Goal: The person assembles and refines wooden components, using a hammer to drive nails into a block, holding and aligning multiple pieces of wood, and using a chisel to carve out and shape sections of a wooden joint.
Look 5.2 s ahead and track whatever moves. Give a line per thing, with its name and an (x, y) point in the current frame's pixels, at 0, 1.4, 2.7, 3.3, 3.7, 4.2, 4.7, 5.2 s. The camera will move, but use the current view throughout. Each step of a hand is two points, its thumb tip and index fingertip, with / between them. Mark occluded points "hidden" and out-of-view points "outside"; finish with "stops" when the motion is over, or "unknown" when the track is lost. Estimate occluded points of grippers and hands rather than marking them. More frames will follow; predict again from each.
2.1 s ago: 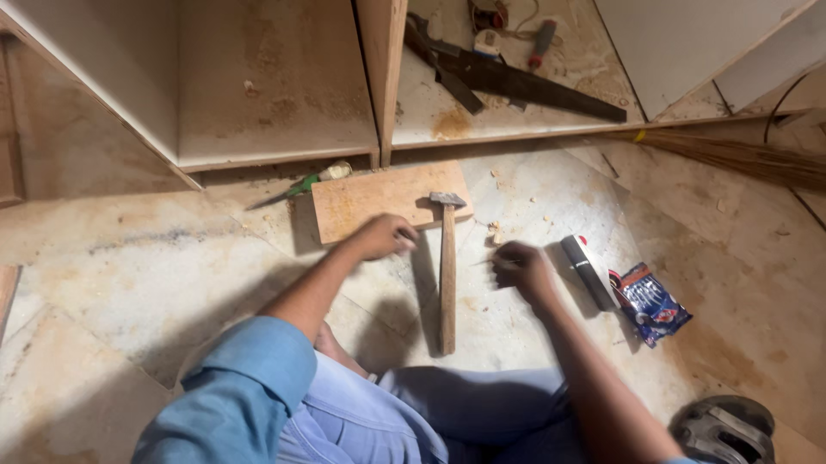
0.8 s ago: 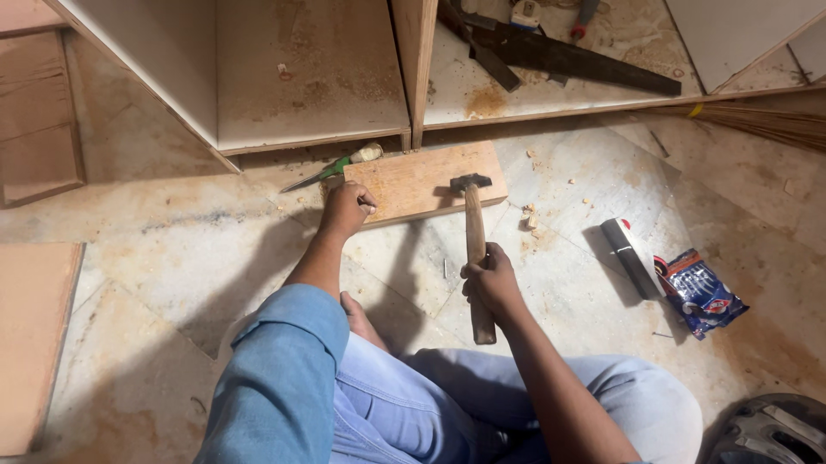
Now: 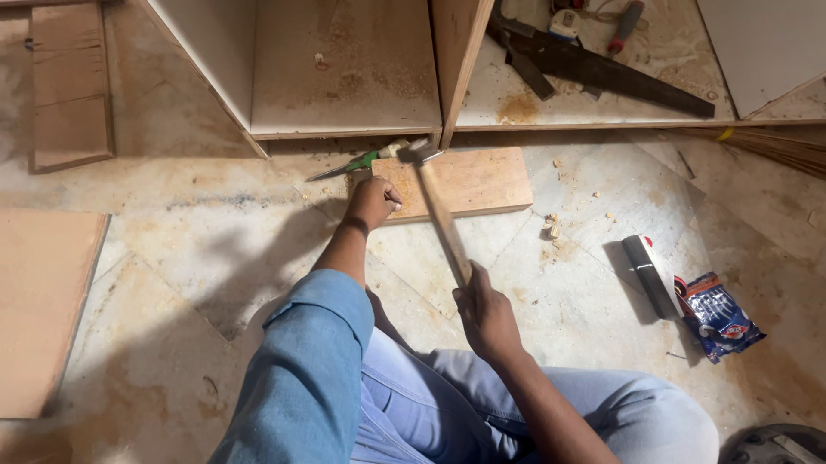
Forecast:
wooden-handled hammer: (443, 222) (500, 193) (482, 233) (472, 230) (540, 249) (621, 249) (615, 279) (615, 246)
layered plywood block with slotted ends: (453, 183) (480, 183) (480, 184) (482, 181) (483, 184) (486, 185) (486, 191) (486, 193)
thin metal nail: (394, 201) (414, 200) stops
left hand: (398, 205)/(397, 201) (411, 201)/(401, 187) (414, 202)/(403, 187) (413, 201)/(403, 187) (415, 202)/(404, 187) (417, 204)/(406, 188) (418, 208)/(408, 193) (419, 212)/(408, 197)
right hand: (458, 293)/(470, 264) (499, 293)/(502, 278) (505, 290)/(504, 289) (493, 281)/(504, 291) (513, 287)/(515, 290) (540, 285)/(538, 277) (534, 284)/(536, 273) (538, 284)/(539, 286)

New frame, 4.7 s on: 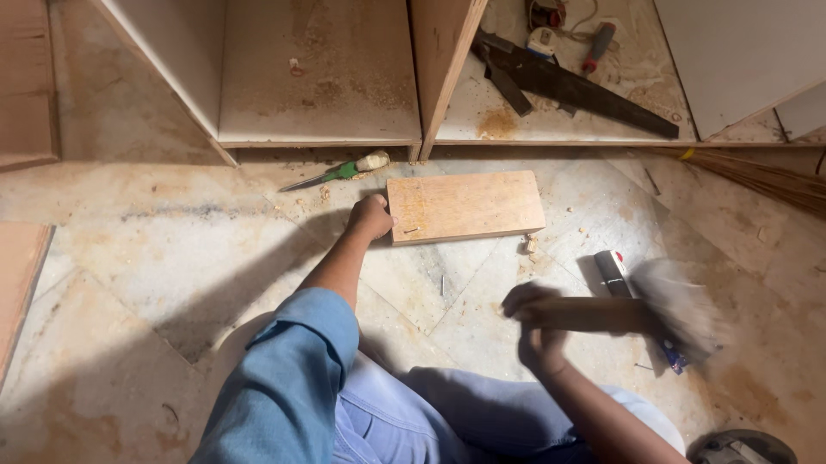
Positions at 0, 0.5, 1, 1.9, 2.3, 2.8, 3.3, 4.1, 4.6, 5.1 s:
wooden-handled hammer: (613, 316) (610, 281) (583, 234) (449, 305) (437, 305) (434, 306) (522, 283) (472, 246) (458, 253) (460, 249)
right hand: (518, 306)/(519, 294) (521, 305)/(521, 306) (534, 293)/(529, 285) (440, 325)/(433, 330) (433, 322)/(426, 329) (428, 322)/(423, 331) (484, 300)/(489, 299) (481, 291)/(489, 291) (471, 295)/(480, 296) (469, 295)/(478, 298)

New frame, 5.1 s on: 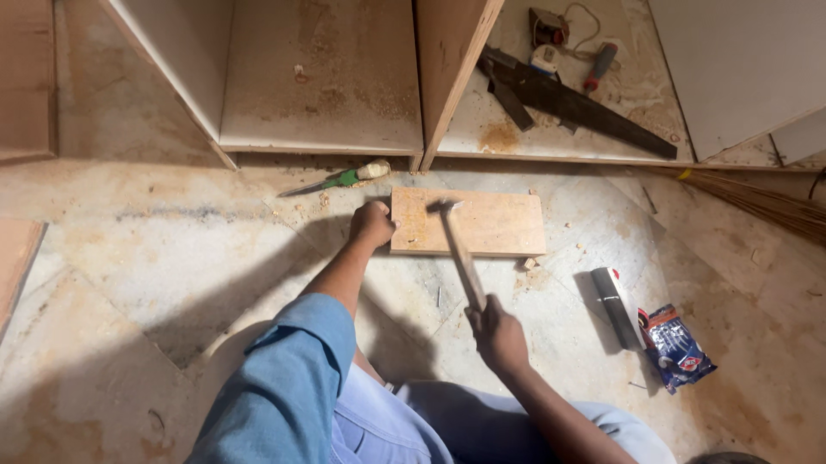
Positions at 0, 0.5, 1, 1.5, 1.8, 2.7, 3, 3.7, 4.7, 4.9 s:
wooden-handled hammer: (463, 262) (450, 267) (474, 263) (469, 268) (610, 323) (532, 232) (462, 284) (502, 247) (520, 248) (616, 278)
right hand: (472, 309)/(481, 312) (469, 310)/(479, 309) (481, 304)/(487, 311) (480, 307)/(489, 312) (512, 309)/(514, 308) (512, 290)/(508, 293) (477, 311)/(484, 313) (507, 304)/(513, 310) (511, 301)/(512, 300) (527, 292)/(524, 296)

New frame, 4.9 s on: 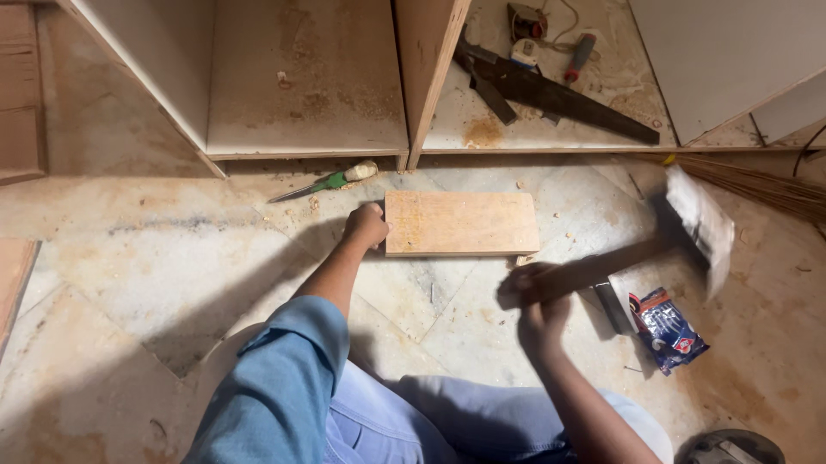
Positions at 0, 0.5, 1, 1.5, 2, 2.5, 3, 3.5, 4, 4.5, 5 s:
wooden-handled hammer: (604, 266) (545, 306) (484, 280) (457, 278) (458, 277) (564, 255) (569, 248) (554, 253) (545, 267) (555, 270) (556, 288)
layered plywood block with slotted ends: (461, 223) (462, 223) (461, 224) (461, 224) (465, 226) (463, 224) (502, 202) (499, 227) (502, 249) (510, 259) (492, 252)
left hand: (391, 228)/(382, 218) (392, 228)/(382, 218) (391, 227)/(381, 218) (390, 226)/(381, 217) (390, 229)/(383, 221) (394, 219)/(386, 208) (465, 198)/(474, 177) (455, 223)/(478, 212) (475, 252)/(502, 248) (478, 249)/(516, 227) (494, 253)/(521, 220)
right hand: (518, 285)/(516, 289) (494, 303)/(499, 298) (484, 316)/(487, 312) (477, 312)/(490, 311) (479, 317)/(492, 315) (534, 279)/(537, 286) (540, 277)/(540, 284) (537, 282)/(534, 287) (530, 290)/(535, 297) (517, 293)/(534, 263) (477, 295)/(498, 266)

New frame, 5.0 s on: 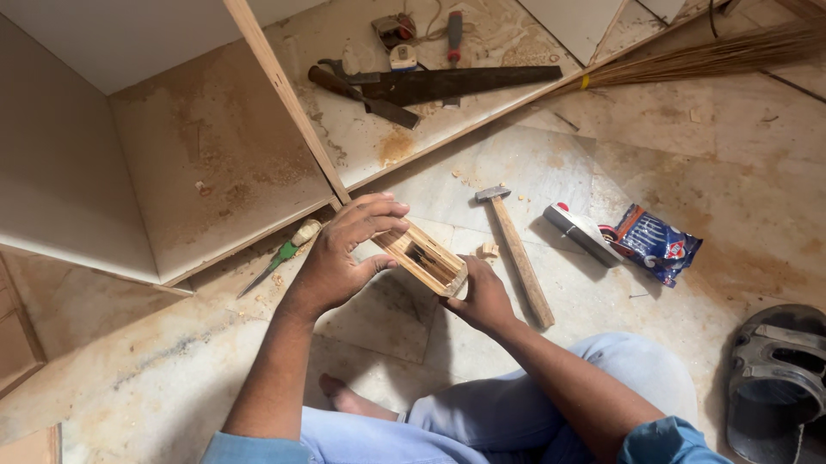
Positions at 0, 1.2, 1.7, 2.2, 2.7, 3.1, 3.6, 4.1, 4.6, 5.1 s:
layered plywood block with slotted ends: (421, 258) (326, 238) (350, 236) (348, 250) (342, 246) (324, 242) (359, 237) (372, 247) (378, 304) (372, 295)
left hand: (399, 265)/(405, 226) (243, 225)/(242, 204) (232, 228)/(265, 199) (231, 226)/(263, 198) (218, 230)/(247, 191) (208, 232)/(226, 185) (276, 223)/(258, 188) (290, 223)/(278, 217) (329, 299)/(313, 295) (381, 328)/(366, 279)
right hand: (441, 298)/(450, 262) (427, 285)/(431, 252) (447, 274)/(477, 241) (437, 299)/(471, 250) (440, 290)/(470, 249) (439, 283)/(453, 250) (443, 272)/(454, 237) (449, 275)/(454, 254) (449, 286)/(450, 249) (435, 287)/(447, 263)

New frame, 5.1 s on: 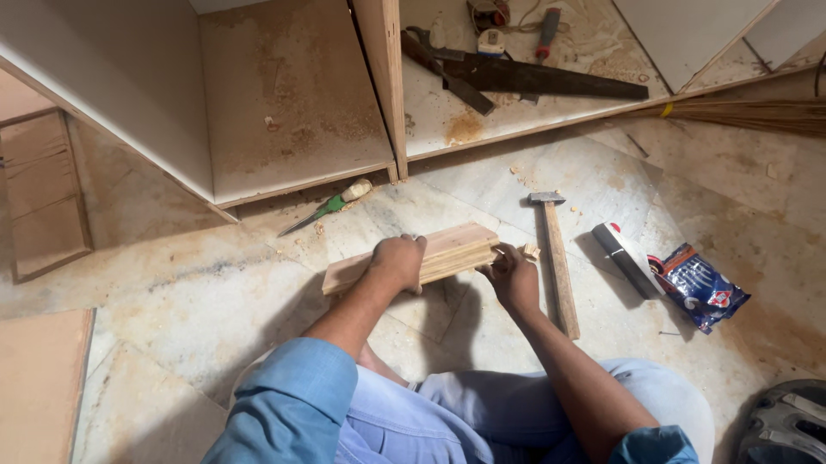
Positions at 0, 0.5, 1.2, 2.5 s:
layered plywood block with slotted ends: (416, 259) (405, 229) (415, 226) (417, 235)
left hand: (417, 292)/(412, 242) (408, 249)/(399, 216) (433, 240)/(415, 202) (426, 254)/(423, 212)
right hand: (479, 266)/(495, 246) (481, 262)/(487, 253) (479, 269)/(482, 262) (501, 269)/(508, 260)

